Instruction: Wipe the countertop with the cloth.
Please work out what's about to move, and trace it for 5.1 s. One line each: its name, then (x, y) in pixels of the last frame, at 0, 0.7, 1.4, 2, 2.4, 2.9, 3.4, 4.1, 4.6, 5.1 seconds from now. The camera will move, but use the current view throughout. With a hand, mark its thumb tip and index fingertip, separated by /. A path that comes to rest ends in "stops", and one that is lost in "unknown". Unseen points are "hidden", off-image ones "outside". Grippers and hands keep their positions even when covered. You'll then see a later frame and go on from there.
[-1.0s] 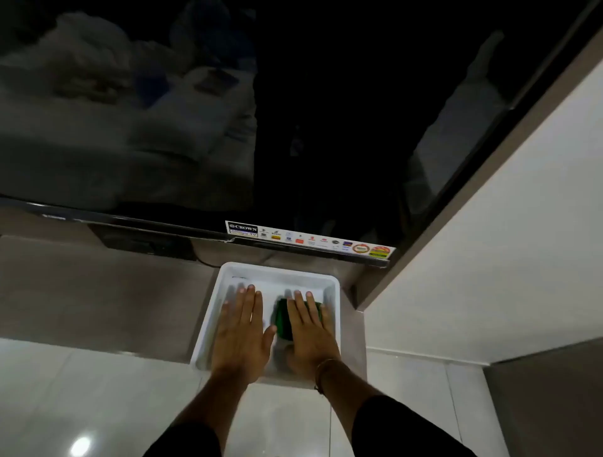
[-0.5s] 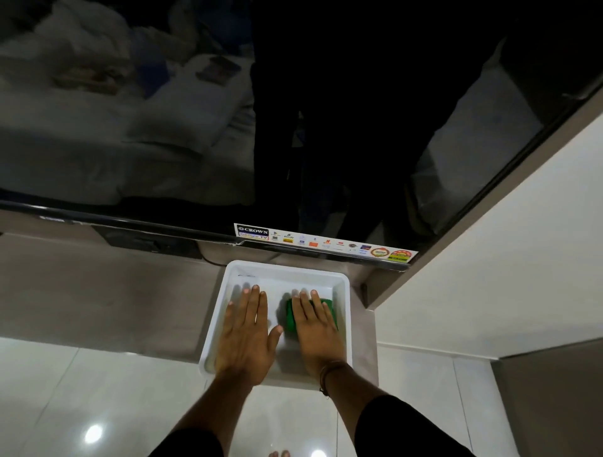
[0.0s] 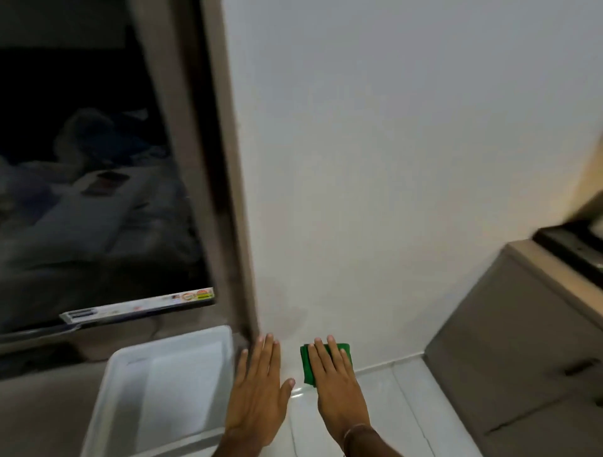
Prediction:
green cloth: (325, 363) outside outside outside outside outside outside outside outside outside
left hand: (294, 372)/(278, 345) outside outside outside outside outside stops
right hand: (331, 379)/(314, 339) outside outside outside outside outside outside outside outside outside

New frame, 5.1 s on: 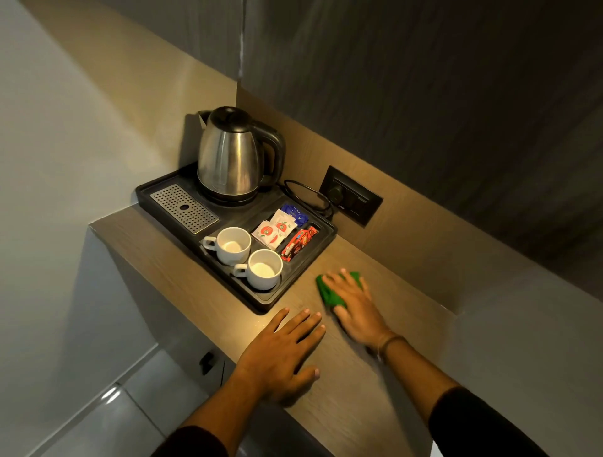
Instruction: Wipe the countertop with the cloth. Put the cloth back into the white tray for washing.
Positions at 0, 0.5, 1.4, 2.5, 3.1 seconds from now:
green cloth: (338, 289) (382, 302) (400, 386) outside outside
left hand: (321, 366)/(325, 323) (320, 367)/(324, 324) (316, 368)/(320, 325) outside/(158, 438) unknown
right hand: (341, 312)/(329, 282) (370, 315)/(371, 284) (381, 400)/(392, 360) outside/(265, 428) outside

